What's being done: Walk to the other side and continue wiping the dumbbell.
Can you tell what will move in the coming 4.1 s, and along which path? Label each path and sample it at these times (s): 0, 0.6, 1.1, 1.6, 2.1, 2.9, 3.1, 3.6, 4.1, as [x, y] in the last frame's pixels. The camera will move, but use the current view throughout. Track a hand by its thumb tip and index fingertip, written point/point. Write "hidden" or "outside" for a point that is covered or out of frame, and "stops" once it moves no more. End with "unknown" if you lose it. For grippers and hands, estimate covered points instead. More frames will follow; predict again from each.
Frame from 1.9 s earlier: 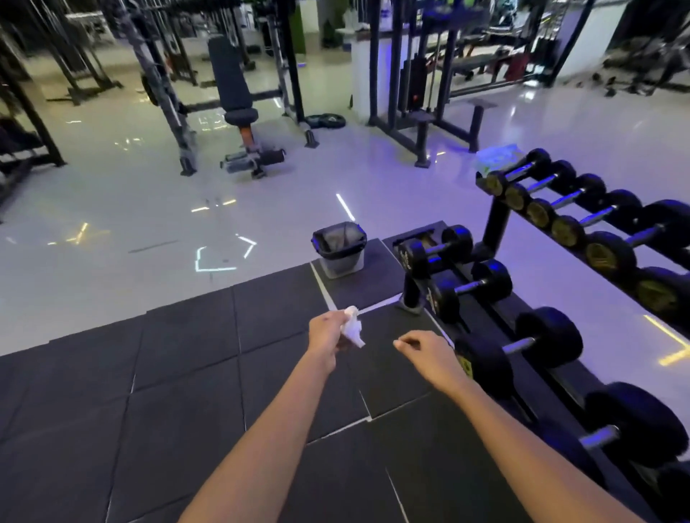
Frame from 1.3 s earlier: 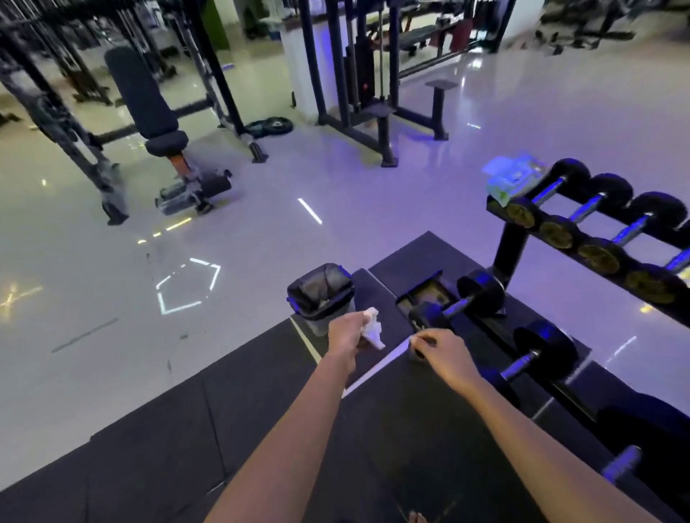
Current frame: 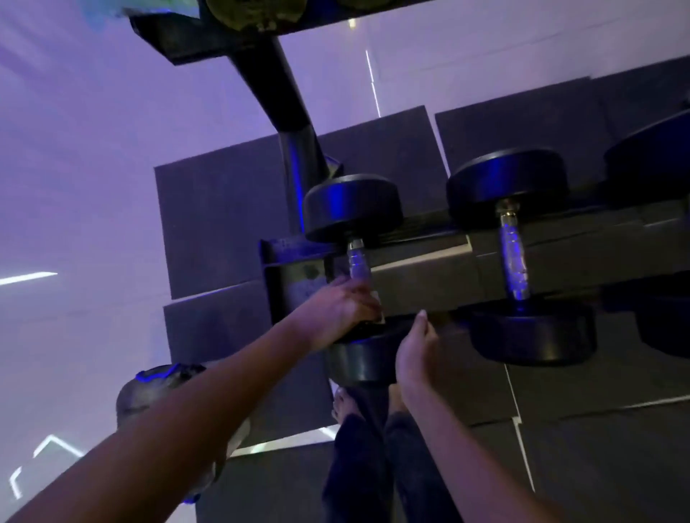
white wet wipe: [376, 307] [355, 314] [348, 298] [342, 243] [357, 237] [354, 301] [355, 259] [374, 249] [361, 273]
left hand: [372, 311]/[374, 318] [350, 325]/[352, 319] [340, 296]/[337, 288] [346, 254]/[346, 248] [377, 260]/[380, 258] [354, 310]/[351, 305] [363, 258]/[357, 252] [379, 258]/[379, 261] [367, 280]/[364, 272]

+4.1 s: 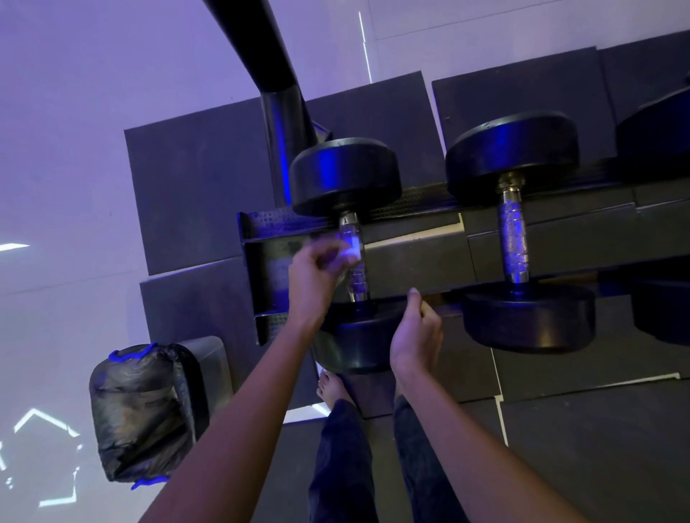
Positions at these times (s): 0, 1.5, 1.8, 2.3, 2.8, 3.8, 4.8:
white wet wipe: [350, 250] [371, 262] [371, 254] [370, 240] [337, 231] [452, 272] [527, 280]
left hand: [356, 258]/[354, 250] [364, 258]/[364, 259] [371, 286]/[368, 285] [361, 251]/[366, 246] [340, 240]/[335, 235] [454, 270]/[457, 249] [528, 287]/[529, 287]
right hand: [418, 289]/[399, 301] [420, 289]/[403, 300] [419, 288]/[402, 300] [420, 288]/[399, 303] [418, 288]/[398, 305] [520, 287]/[529, 266] [575, 288]/[576, 276]

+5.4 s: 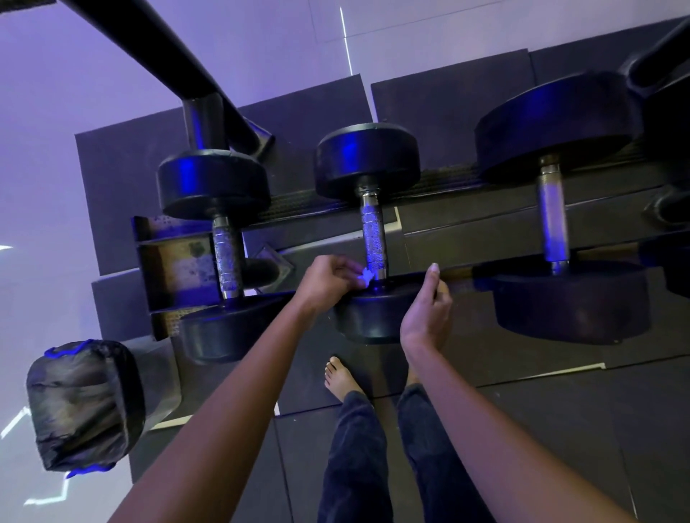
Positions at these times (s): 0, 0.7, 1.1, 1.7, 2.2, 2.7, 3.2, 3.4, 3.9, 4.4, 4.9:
white wet wipe: [365, 277] [370, 197] [360, 199] [376, 190] [353, 198] [373, 203] [389, 230] [387, 235] [370, 225] [358, 214] [393, 216]
left hand: [359, 287]/[361, 276] [371, 208]/[370, 203] [360, 217]/[357, 206] [390, 221]/[391, 213] [356, 213]/[355, 209] [373, 215]/[371, 209] [391, 238]/[386, 245] [390, 240]/[391, 237] [373, 230]/[371, 224] [360, 217]/[356, 212] [387, 231]/[387, 227]

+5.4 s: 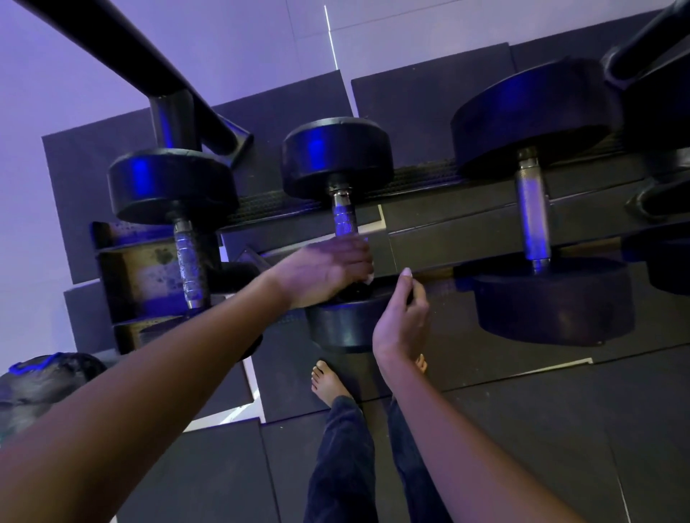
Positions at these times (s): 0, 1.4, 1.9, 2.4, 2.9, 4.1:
white wet wipe: [369, 277] [329, 217] [350, 272] [517, 238] [563, 255] [510, 259]
left hand: [363, 276]/[363, 274] [332, 228]/[345, 222] [346, 262]/[342, 256] [514, 232]/[516, 223] [556, 262]/[548, 271] [498, 267]/[512, 257]
right hand: [409, 272]/[396, 276] [416, 272]/[404, 276] [409, 290]/[399, 297] [585, 236]/[562, 241] [608, 253]/[586, 252] [612, 247]/[584, 250]

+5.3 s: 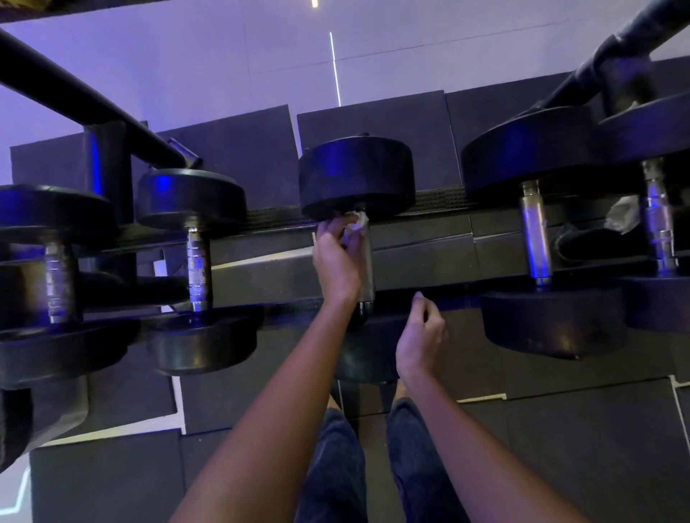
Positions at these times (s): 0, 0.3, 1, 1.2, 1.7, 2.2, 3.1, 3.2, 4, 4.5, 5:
white wet wipe: [357, 222] [343, 222] [363, 217] [352, 218] [357, 215] [345, 222] [343, 221] [344, 222] [374, 254] [375, 239] [356, 241]
left hand: [352, 235]/[351, 224] [347, 233]/[346, 227] [368, 232]/[374, 225] [346, 229]/[347, 224] [377, 239]/[378, 228] [339, 235]/[341, 228] [345, 233]/[344, 227] [347, 233]/[347, 226] [374, 258]/[374, 261] [378, 241]/[372, 246] [361, 257]/[356, 251]

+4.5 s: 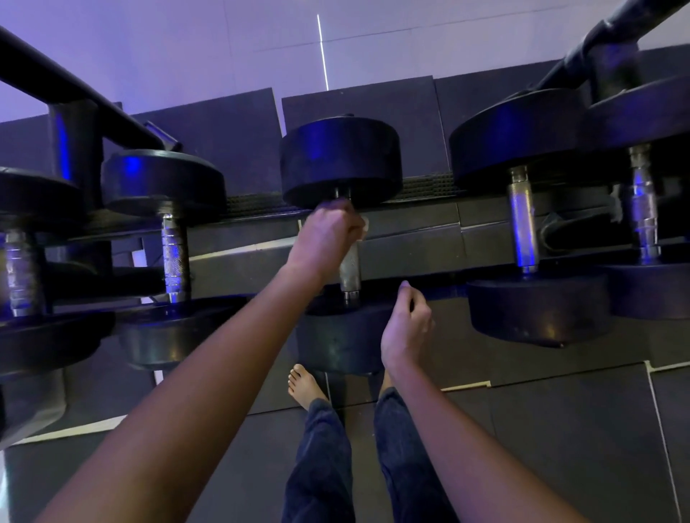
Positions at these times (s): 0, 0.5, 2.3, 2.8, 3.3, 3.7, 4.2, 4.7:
white wet wipe: [361, 228] [341, 229] [361, 223] [358, 217] [355, 212] [362, 255] [335, 223] [332, 218]
left hand: [364, 229]/[359, 235] [347, 246]/[341, 240] [364, 262]/[359, 261] unknown

